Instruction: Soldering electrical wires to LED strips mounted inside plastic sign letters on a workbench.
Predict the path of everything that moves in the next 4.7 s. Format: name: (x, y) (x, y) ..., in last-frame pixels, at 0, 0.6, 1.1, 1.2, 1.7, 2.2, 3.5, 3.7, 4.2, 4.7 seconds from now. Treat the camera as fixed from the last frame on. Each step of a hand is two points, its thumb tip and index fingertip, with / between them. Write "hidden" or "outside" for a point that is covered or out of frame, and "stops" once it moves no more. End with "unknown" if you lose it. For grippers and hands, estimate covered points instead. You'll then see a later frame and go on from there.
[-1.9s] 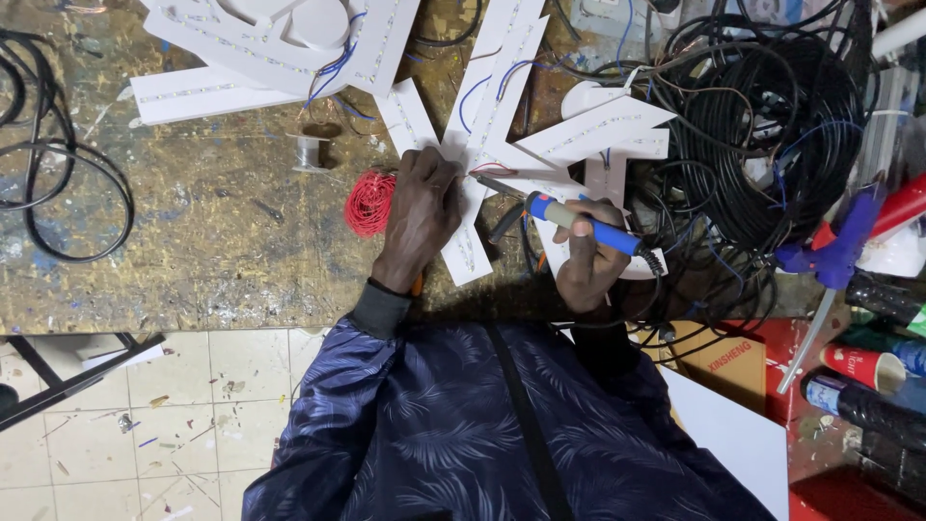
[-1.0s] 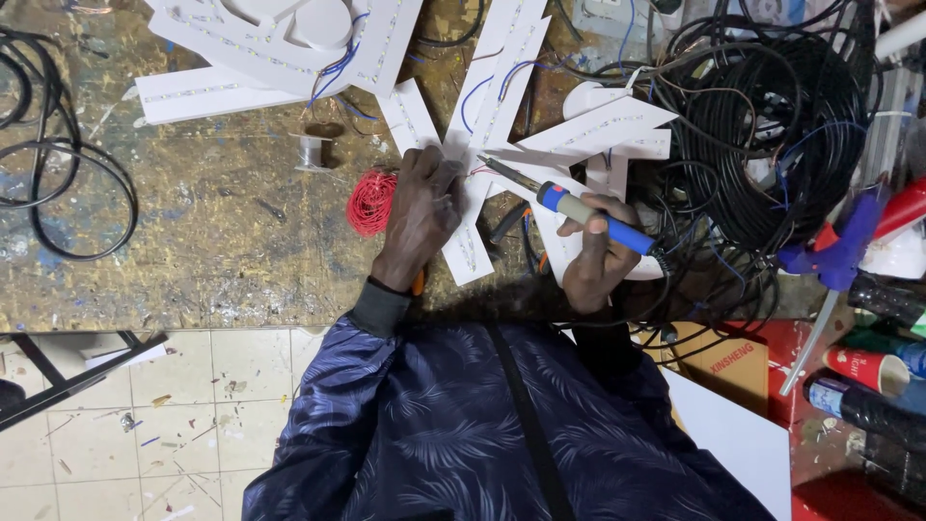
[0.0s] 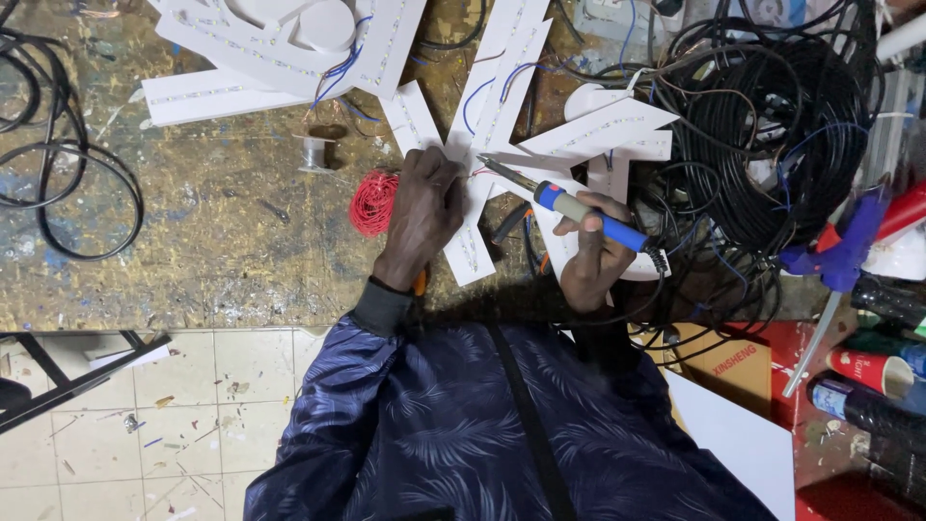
blue and grey soldering iron: (566, 204) (573, 189) (528, 189) (528, 190) (550, 203) (572, 199) (563, 198) (557, 199) (555, 202) (551, 205)
orange utility knife: (421, 282) (421, 282) (407, 222) (402, 231) (431, 246) (502, 207) (512, 203) (509, 205) stops
left hand: (459, 179)/(463, 180) (444, 196)/(446, 175) (414, 242)/(401, 225) (412, 257)/(399, 236) (421, 254)/(402, 232) (491, 223)/(472, 215) (461, 174)/(464, 175) stops
right hand: (597, 218)/(586, 202) (573, 247)/(572, 205) (525, 230)/(517, 210) (526, 235)/(517, 211) (527, 251)/(519, 236) (519, 242)/(542, 239) (535, 236)/(537, 231) (533, 240)/(533, 236) (527, 244)/(527, 233) (522, 247)/(521, 235)

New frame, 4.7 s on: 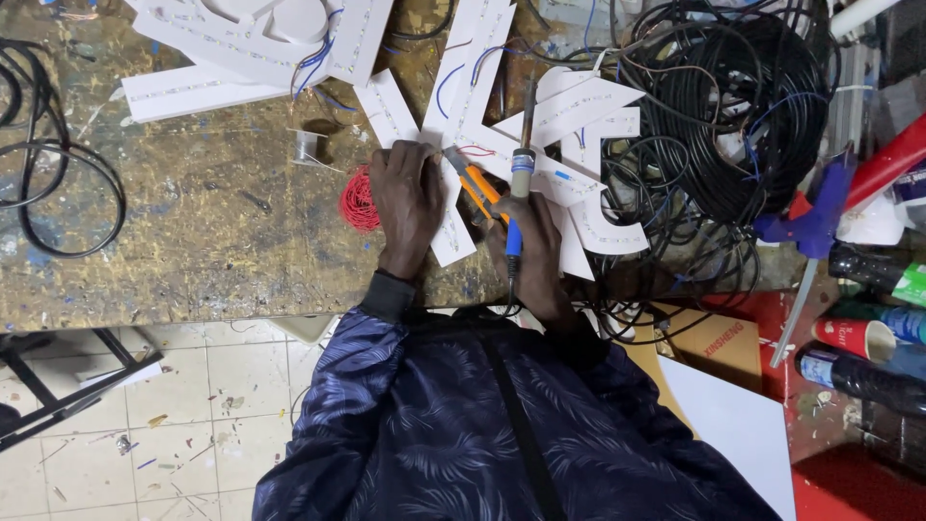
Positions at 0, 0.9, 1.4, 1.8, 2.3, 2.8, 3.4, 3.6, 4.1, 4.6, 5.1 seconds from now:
blue and grey soldering iron: (521, 178) (515, 180) (552, 177) (553, 179) (559, 185) (554, 182) (592, 195) (593, 198) (648, 199) (655, 188) (521, 94)
orange utility knife: (479, 185) (479, 188) (498, 177) (498, 181) (502, 184) (497, 181) (531, 177) (533, 180) (575, 184) (578, 166) (453, 79)
white letter K with LED strips and red wires: (447, 143) (447, 143) (447, 143) (447, 143) (447, 143) (447, 143) (447, 143) (445, 152) (483, 144) (472, 86) outside
left hand: (431, 159)/(435, 157) (427, 153)/(435, 153) (426, 165)/(434, 168) (443, 174)/(450, 172) (446, 179)/(454, 175) (394, 199)/(399, 189) (429, 234)/(428, 237) (442, 237)/(427, 253) (476, 230)/(484, 225) (454, 192)/(452, 183) (298, 59)/(300, 57)
right hand: (497, 222)/(493, 208) (495, 226)/(487, 214) (515, 214)/(522, 203) (513, 218)/(521, 207) (516, 221)/(525, 210) (506, 218)/(518, 208) (530, 215)/(550, 214) (536, 221)/(555, 218) (577, 223)/(604, 222) (574, 206)/(604, 208) (450, 120)/(470, 120)

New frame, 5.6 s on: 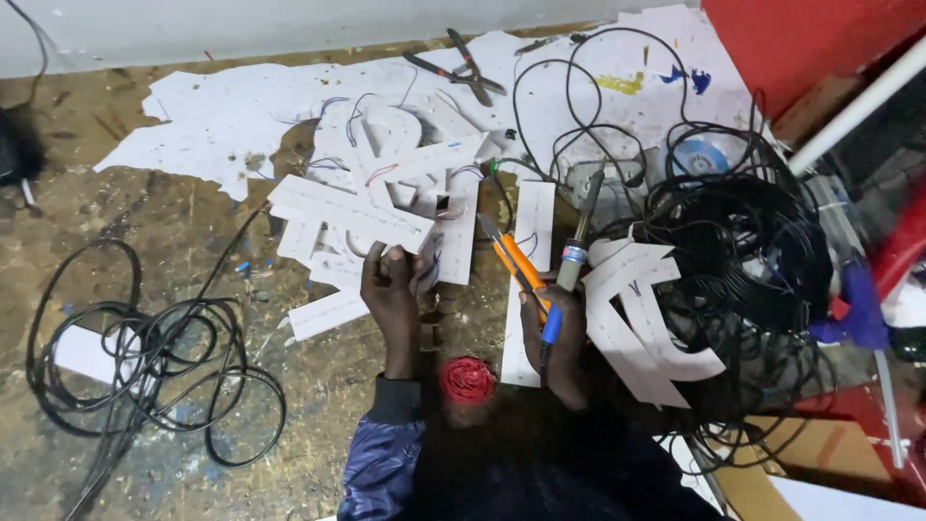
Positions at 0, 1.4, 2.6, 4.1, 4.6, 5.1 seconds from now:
blue and grey soldering iron: (570, 269) (746, 295) (533, 367) (662, 299) (672, 268) (651, 286)
orange utility knife: (517, 263) (684, 286) (674, 289) stops
white letter K with LED strips and red wires: (369, 188) (391, 209) stops
small solder wire spool: (421, 334) (421, 334) (421, 334) (492, 332) (492, 333) (528, 326)
left hand: (394, 253)/(390, 247) (524, 326)/(520, 327) (477, 401)/(474, 370) (576, 311)/(577, 310) (586, 314)/(580, 318) (619, 314)/(615, 313)
right hand: (520, 296)/(538, 293) (705, 311)/(710, 298) (518, 398)/(523, 387) (648, 333)/(654, 305) (655, 298)/(653, 298) (656, 325)/(645, 317)

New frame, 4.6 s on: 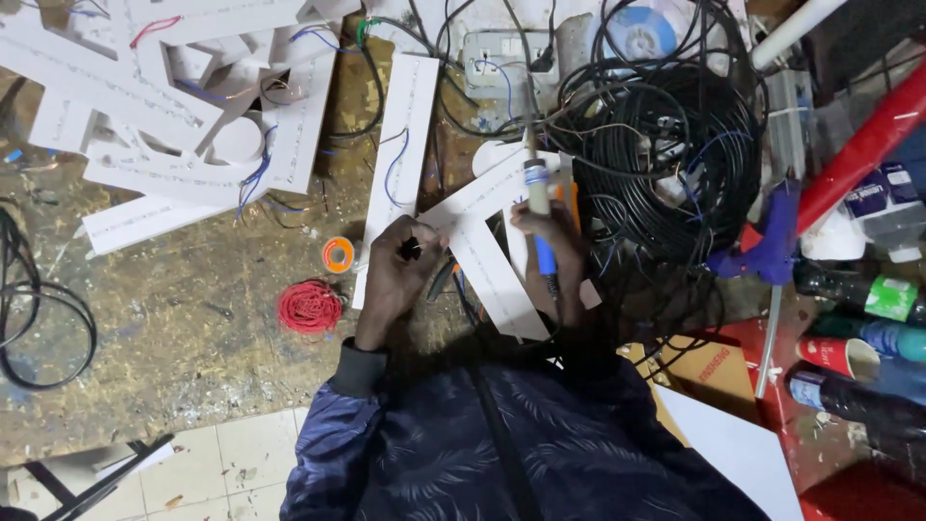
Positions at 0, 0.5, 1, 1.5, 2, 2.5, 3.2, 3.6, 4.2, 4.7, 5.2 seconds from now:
blue and grey soldering iron: (538, 190) (492, 215) (521, 205) (556, 256) (544, 248) stops
small solder wire spool: (337, 255) (367, 251) (353, 254) (340, 257) stops
left hand: (444, 239)/(437, 243) (465, 245)/(462, 243) (442, 236)/(442, 241) (428, 244)/(426, 242) (432, 243)/(429, 244) (434, 244)/(430, 248) (436, 244)/(430, 249) (434, 245)/(431, 246) (435, 240)/(430, 246) stops
right hand: (513, 226)/(510, 226) (489, 265)/(483, 254) (513, 237)/(506, 238) (584, 270)/(571, 247) (571, 251)/(554, 239) stops

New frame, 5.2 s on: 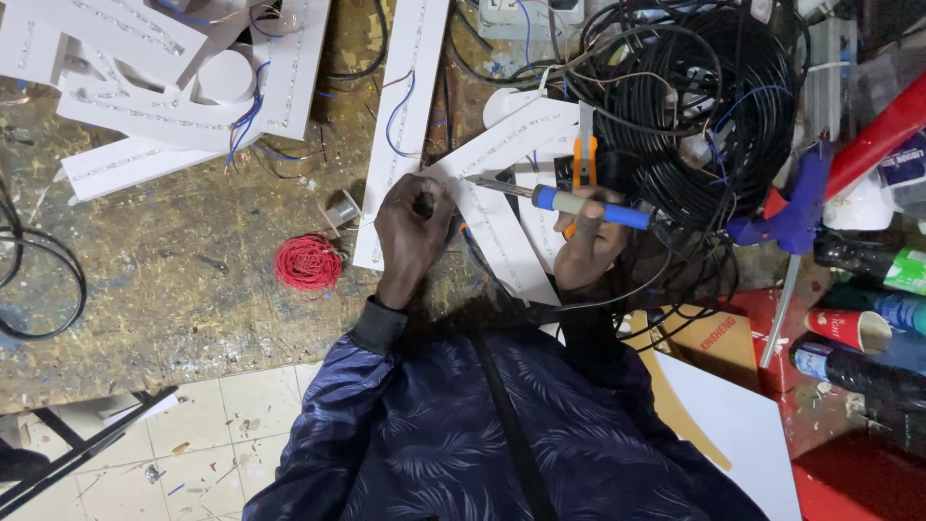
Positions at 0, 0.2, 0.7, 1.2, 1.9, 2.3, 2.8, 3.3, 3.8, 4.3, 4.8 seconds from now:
blue and grey soldering iron: (564, 201) (562, 200) (564, 200) (563, 199) (579, 199) (609, 172) (589, 198) stops
left hand: (448, 193)/(443, 201) (449, 196)/(443, 200) (452, 189)/(444, 195) (452, 188)/(444, 192) (440, 184)/(441, 189) (419, 143)/(423, 145) (476, 153)/(471, 154) stops
right hand: (597, 208)/(575, 195) (595, 207)/(577, 194) (594, 205)/(578, 193) (597, 205)/(577, 193) (617, 206)/(591, 192) (673, 184)/(642, 181) (617, 202)/(607, 187) stops

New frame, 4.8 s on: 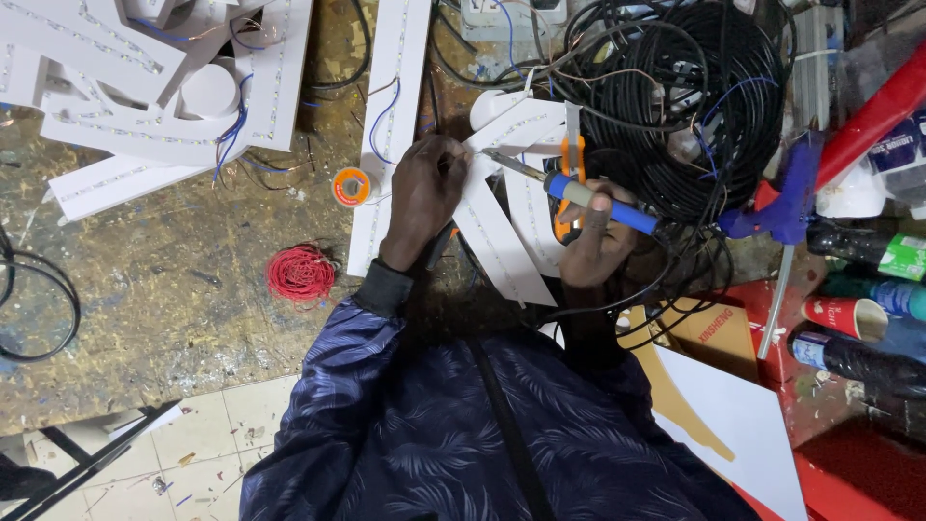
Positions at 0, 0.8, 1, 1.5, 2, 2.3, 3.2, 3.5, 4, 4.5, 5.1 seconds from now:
blue and grey soldering iron: (574, 192) (576, 193) (576, 193) (576, 193) (576, 194) (576, 194) (579, 195) (595, 194) (599, 178) (493, 182) (354, 265)
small solder wire spool: (350, 187) (350, 187) (350, 187) (350, 187) (350, 187) (350, 187) (350, 187) (350, 187) (330, 191) (278, 188) (278, 188)
left hand: (466, 157)/(465, 158) (465, 158)/(464, 158) (467, 158)/(464, 158) (467, 156)/(467, 156) (469, 155)/(466, 157) (468, 157)/(466, 158) (472, 155)/(468, 158) (461, 155)/(460, 157) (308, 149)/(310, 157) (202, 207)/(155, 201) (288, 296)/(289, 267)
right hand: (604, 197)/(590, 184) (604, 199)/(589, 186) (607, 203)/(591, 187) (606, 201)/(590, 187) (609, 200)/(592, 184) (608, 200)/(592, 186) (611, 204)/(596, 187) (631, 200)/(609, 188) (618, 198)/(624, 183) (484, 228)/(482, 209) (343, 307)/(345, 315)

